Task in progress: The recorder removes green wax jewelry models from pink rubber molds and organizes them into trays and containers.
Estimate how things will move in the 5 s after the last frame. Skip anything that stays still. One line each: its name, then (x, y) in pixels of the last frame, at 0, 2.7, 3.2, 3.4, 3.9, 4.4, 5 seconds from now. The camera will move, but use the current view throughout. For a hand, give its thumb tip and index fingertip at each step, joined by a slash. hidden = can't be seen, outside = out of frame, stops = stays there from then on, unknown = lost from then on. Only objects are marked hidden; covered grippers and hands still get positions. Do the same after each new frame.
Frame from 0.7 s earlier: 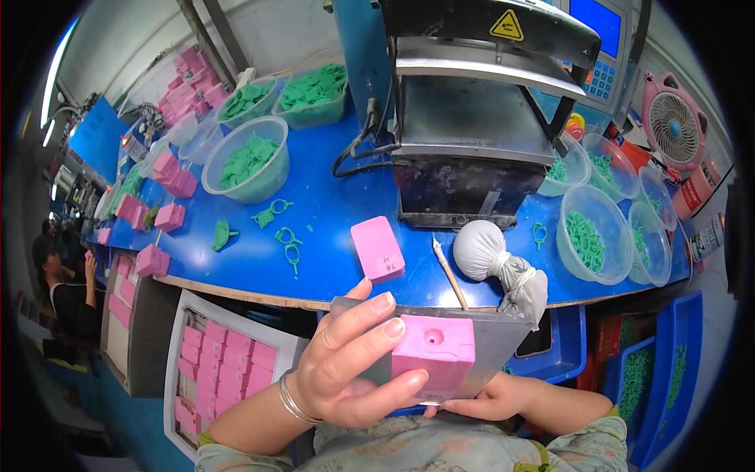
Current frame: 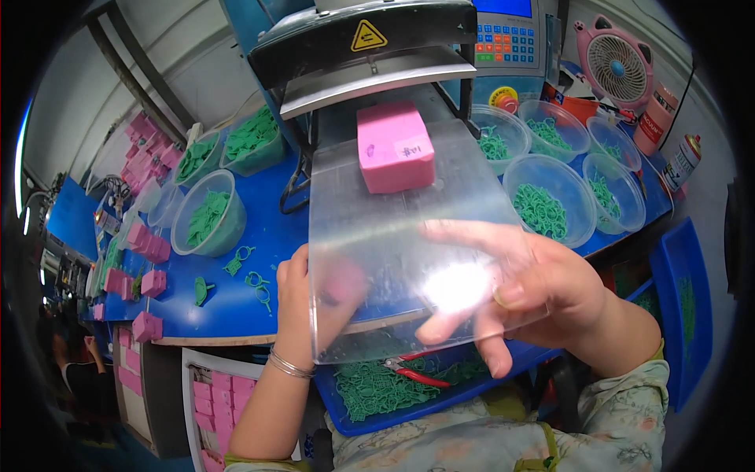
pink rubber mold block: (342, 281) (224, 458) (213, 465) stops
pink rubber mold with yellow cavity: hidden (206, 388) (206, 388) (206, 388) (202, 390) (273, 391) (378, 386)
left hand: (356, 295)/(340, 260) (233, 463)/(204, 450) (220, 448)/(212, 445) (213, 409)/(203, 406) (214, 394)/(192, 391) (269, 401)/(260, 367) (410, 412)/(386, 368)

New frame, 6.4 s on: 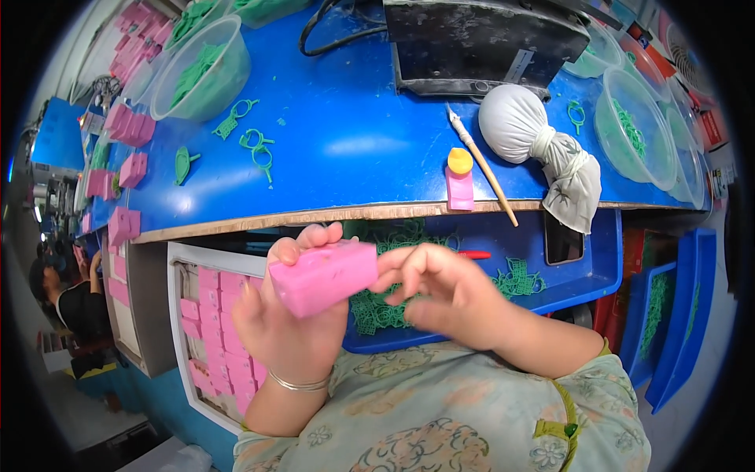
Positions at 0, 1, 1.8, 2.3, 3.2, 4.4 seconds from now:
pink rubber mold with yellow cavity: (323, 277) (333, 300) (380, 310) (379, 311) (394, 293) (392, 315)
green wax ring model: hidden (322, 286) (396, 303) (383, 291) hidden (398, 308)
left hand: (258, 277)/(294, 271) (239, 256)/(337, 246) (325, 240)/(387, 256) (320, 242)/(402, 264) (432, 304)/(391, 251) (352, 264)/(402, 254)
right hand: (396, 300)/(405, 284) (396, 361)/(414, 350) (413, 313)/(409, 293) (421, 273)/(415, 273) (402, 328)/(408, 317) (419, 307)/(416, 303)

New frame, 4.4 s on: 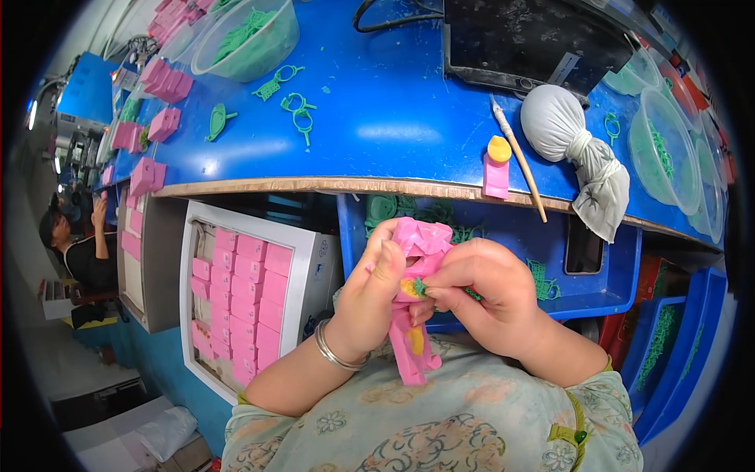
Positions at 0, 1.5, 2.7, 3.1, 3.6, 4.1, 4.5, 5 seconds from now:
pink rubber mold with yellow cavity: (413, 293) (433, 140) stops
green wax ring model: (419, 287) (505, 225) (447, 242) (472, 304) (466, 271) (469, 275) (470, 272) (472, 267)
left hand: (382, 233)/(429, 235) (458, 224)/(436, 164) (462, 265)/(461, 249) (457, 281)/(466, 272) (451, 268)/(459, 257) (466, 297)/(476, 254) (468, 294)/(475, 253) (466, 289)/(460, 261)
right hand: (440, 289)/(438, 284) (513, 255)/(486, 283) (468, 268)/(469, 270) (451, 266)/(461, 293) (480, 274)/(480, 249) (475, 279)/(481, 269) (475, 280)/(483, 268) (474, 275)/(479, 259)

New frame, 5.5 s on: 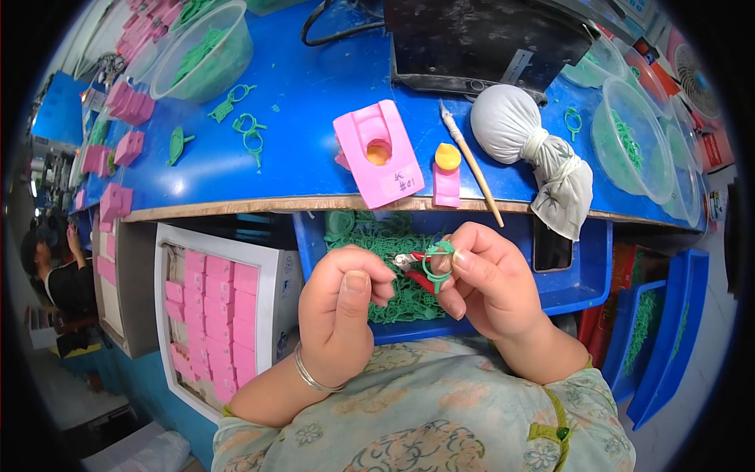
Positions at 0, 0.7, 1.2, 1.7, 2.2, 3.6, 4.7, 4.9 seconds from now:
pink rubber mold with yellow cavity: (377, 153) (377, 153) (377, 153) (324, 175) (313, 267) (392, 273) (422, 335) (408, 364)
pink and yellow mold insert: (447, 175) (447, 175) (447, 175) (447, 175) (447, 175) (441, 170) (426, 317) (421, 344)
green wax ring model: (439, 263) (721, 167) hidden hidden hidden hidden hidden hidden
left hand: (360, 275)/(384, 270) (380, 283)/(374, 277) (399, 207)/(342, 122) (332, 209)/(299, 143) (233, 190)/(311, 208) (386, 274)/(385, 220) (405, 321)/(417, 284) (417, 360)/(416, 328)
right hand: (460, 252)/(450, 262) (718, 169)/(715, 170) (639, 199)/(650, 172) (427, 262)/(430, 205) (420, 341)/(415, 315) (456, 178)/(457, 137) (406, 316)/(436, 284) (388, 286)/(412, 303)

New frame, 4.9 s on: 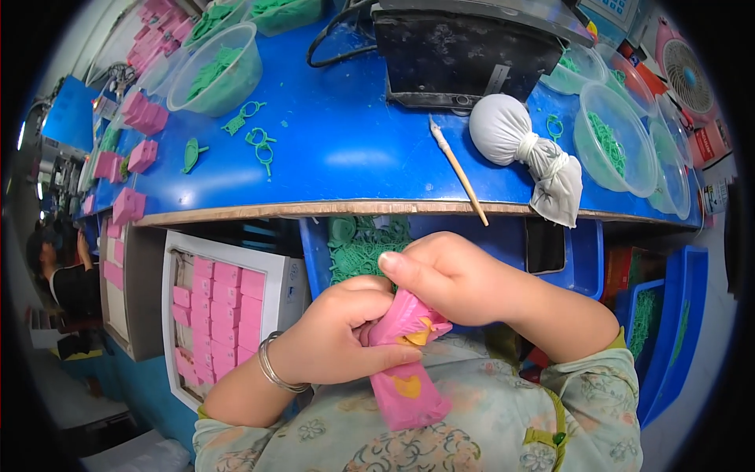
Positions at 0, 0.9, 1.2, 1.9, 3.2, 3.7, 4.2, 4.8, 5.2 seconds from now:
pink rubber mold with yellow cavity: (403, 354) (397, 311) (400, 310) (400, 318) (404, 313) (394, 270) (395, 280) (406, 280) (361, 172)
pink and yellow mold insert: (415, 334) (392, 301) (397, 299) (404, 310) (403, 297) (387, 273) hidden hidden hidden
left hand: (412, 351)/(410, 321) (381, 293)/(381, 267) (387, 287)/(388, 261) (402, 306)/(404, 270) (399, 297)/(392, 270) (378, 273)/(390, 228) (397, 311)/(395, 249) (400, 306)/(404, 235) (360, 233)/(363, 137)
right hand: (384, 278)/(407, 298) (394, 324)/(378, 299) (397, 325)/(395, 300) (399, 335)/(394, 315) (407, 315)/(407, 278) (423, 289)/(419, 252) (406, 298)/(427, 257) (410, 303)/(422, 252) (565, 10)/(507, 35)

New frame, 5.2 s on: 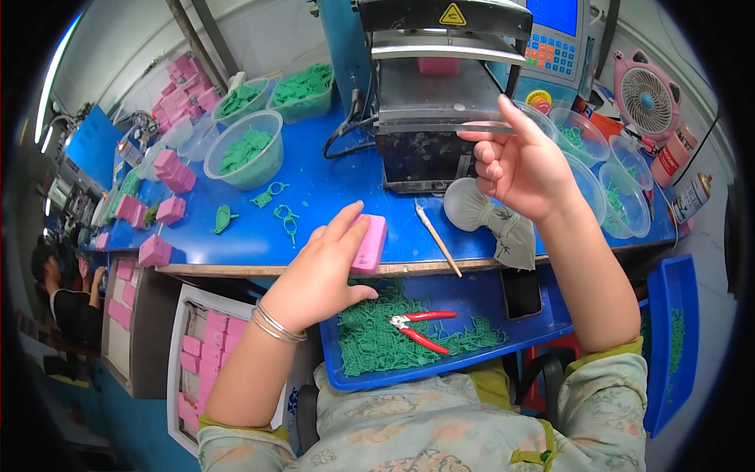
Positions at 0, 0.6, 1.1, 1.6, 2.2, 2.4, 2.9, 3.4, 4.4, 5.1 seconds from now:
pink rubber mold with black marking: (439, 65) (456, 201) (374, 231) (369, 226) (369, 226) (369, 226) (369, 226) (369, 226) (261, 262) (195, 321)
pink rubber mold with yellow cavity: (366, 243) (320, 214) (372, 271) (415, 316) (444, 191) (466, 111) (432, 63) (434, 71) hidden hidden
clear acrylic plate: (446, 104) (449, 249) (393, 338) (416, 308) (436, 264) (457, 203) (438, 99) (435, 106) (436, 116) hidden
left hand: (365, 290)/(367, 216) (360, 259)/(297, 172) (384, 271)/(360, 203) (392, 335)/(397, 333) (429, 424)/(431, 391) (487, 446)/(493, 445) (436, 451)/(440, 451) (453, 466)/(465, 468) (287, 280)/(227, 241) (198, 325)/(186, 320)
right hand: (505, 103)/(465, 133) (507, 285)/(455, 259) (445, 370)/(403, 347) (436, 367)/(414, 356) (519, 320)/(462, 279) (557, 236)/(490, 192) (522, 111)/(490, 124) (513, 115)/(482, 137) (506, 140)/(482, 170) (490, 240)/(492, 257)

